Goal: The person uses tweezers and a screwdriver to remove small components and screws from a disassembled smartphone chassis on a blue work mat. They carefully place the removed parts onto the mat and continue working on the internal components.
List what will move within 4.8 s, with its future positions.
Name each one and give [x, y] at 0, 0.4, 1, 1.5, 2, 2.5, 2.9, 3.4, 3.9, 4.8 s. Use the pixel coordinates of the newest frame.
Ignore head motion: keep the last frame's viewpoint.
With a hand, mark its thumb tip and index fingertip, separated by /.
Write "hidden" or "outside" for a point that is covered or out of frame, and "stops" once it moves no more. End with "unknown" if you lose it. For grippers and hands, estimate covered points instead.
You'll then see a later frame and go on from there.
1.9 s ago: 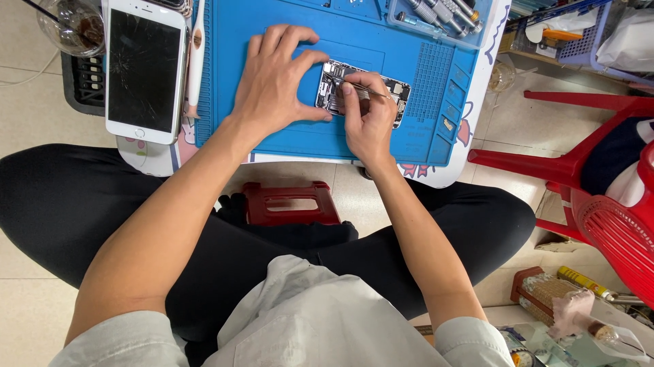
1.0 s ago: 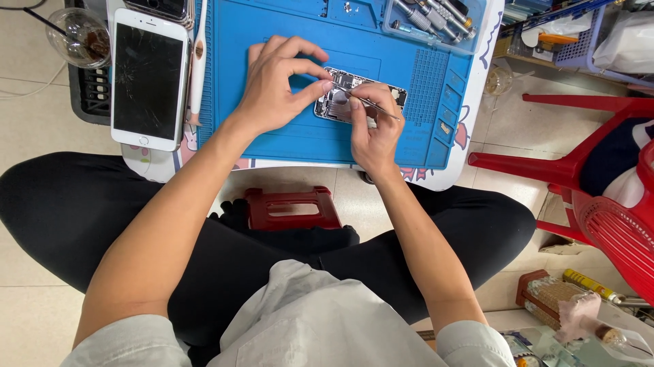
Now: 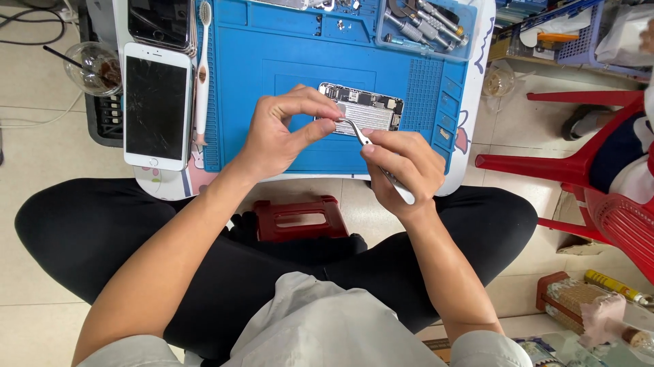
metal tweezers: [376, 158] [375, 158] [385, 155] [381, 157] [386, 146] [380, 143] [372, 114] [350, 113] stops
left hand: [338, 121]/[342, 119] [342, 121]/[344, 118] [341, 119]/[344, 115] [342, 118]/[345, 118] [342, 119]/[345, 116] [337, 114]/[341, 114] [302, 81]/[307, 69] [312, 94]/[318, 87] stops
right hand: [364, 143]/[358, 152] [362, 141]/[351, 151] [367, 137]/[361, 145] [365, 138]/[355, 147] [366, 131]/[363, 137] [358, 132]/[359, 135] [358, 108]/[356, 105] [342, 110]/[341, 106] stops

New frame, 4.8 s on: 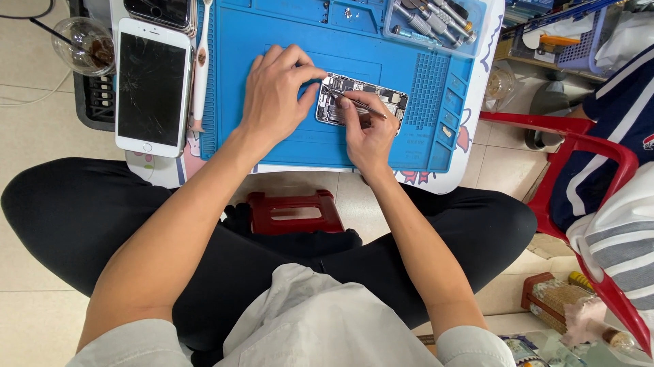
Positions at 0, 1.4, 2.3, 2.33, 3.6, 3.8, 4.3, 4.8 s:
metal tweezers: [357, 103] [429, 108] [417, 119] stops
silver precision screwdriver: hidden [448, 13] [449, 13] [450, 14] [409, 67] [392, 79] [351, 98] [347, 98]
left hand: [315, 83]/[324, 75] [321, 76]/[328, 76] [330, 90]/[327, 84] stops
right hand: [347, 99]/[345, 96] [423, 121]/[419, 111] [455, 25]/[457, 18] [454, 26]/[457, 18] [395, 74]/[399, 67] [380, 82]/[380, 78] [339, 103]/[337, 94] [336, 103]/[333, 95]

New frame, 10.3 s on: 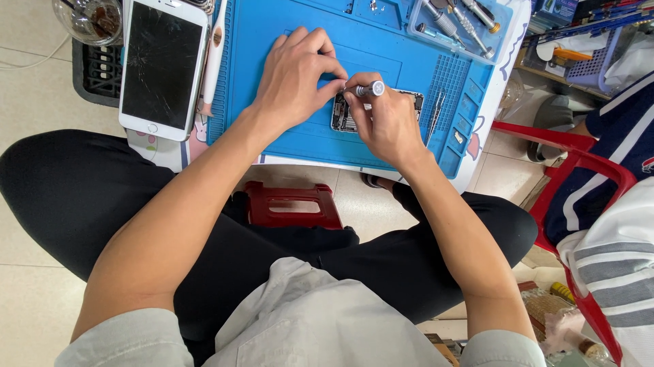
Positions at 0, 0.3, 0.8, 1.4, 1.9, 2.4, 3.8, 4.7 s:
silver precision screwdriver: [363, 90] [363, 90] [367, 88] [364, 88] [367, 86] [365, 86] [400, 74] [434, 130]
left hand: [346, 84]/[342, 77] [346, 84]/[342, 78] [340, 83]/[343, 76] [341, 83]/[344, 76] [341, 83]/[342, 76] [340, 83]/[342, 77] [349, 91]/[345, 84] [375, 125]/[384, 127]
right hand: [351, 94]/[352, 86] [351, 94]/[352, 86] [355, 94]/[353, 86] [352, 94]/[352, 86] [352, 93]/[353, 85] [352, 92]/[351, 86] [391, 73]/[388, 70] [422, 130]/[417, 122]

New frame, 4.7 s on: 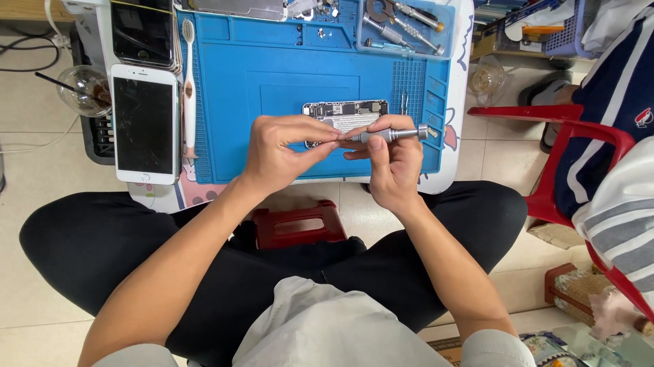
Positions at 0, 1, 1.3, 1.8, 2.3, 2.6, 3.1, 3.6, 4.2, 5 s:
silver precision screwdriver: [386, 135] [378, 125] [370, 119] [338, 114] [328, 114] [328, 115] [328, 116] [326, 115] [312, 109] [299, 107]
left hand: [335, 140]/[342, 140] [327, 129]/[334, 131] [325, 126]/[331, 117] [303, 106]/[302, 105] [302, 103]/[303, 109] stops
right hand: [374, 137]/[372, 130] [365, 128]/[361, 122] [361, 121]/[358, 115] [326, 116]/[325, 113] [317, 118]/[317, 110] [318, 117]/[317, 111] [316, 117]/[317, 110] [316, 117]/[315, 110] [304, 110]/[305, 107] [308, 101]/[297, 92]

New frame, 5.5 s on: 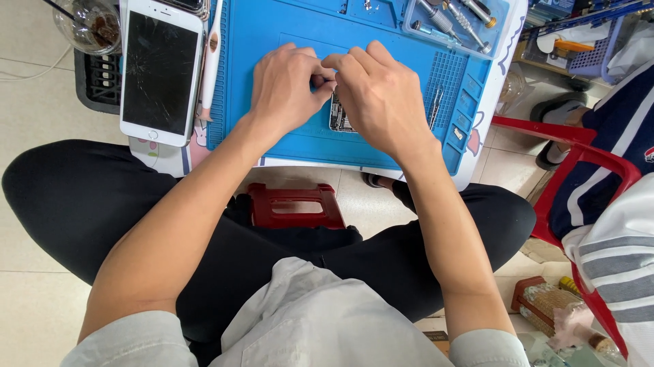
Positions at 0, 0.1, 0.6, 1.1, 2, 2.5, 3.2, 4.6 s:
silver precision screwdriver: hidden hidden hidden [377, 90] [477, 12] [453, 16] [455, 23] [455, 23]
left hand: [330, 79]/[317, 92] [333, 80]/[327, 87] [331, 83]/[316, 90] [338, 82]/[334, 85] [338, 86]/[334, 79] [344, 96]/[339, 80] [330, 106]/[338, 91] [338, 173]/[328, 129]
right hand: [342, 68]/[331, 66] [341, 69]/[335, 68] [335, 77]/[324, 63] [375, 76]/[369, 65] [492, 17]/[490, 3] [470, 32]/[466, 17] [381, 147]/[380, 82] [343, 151]/[392, 114]

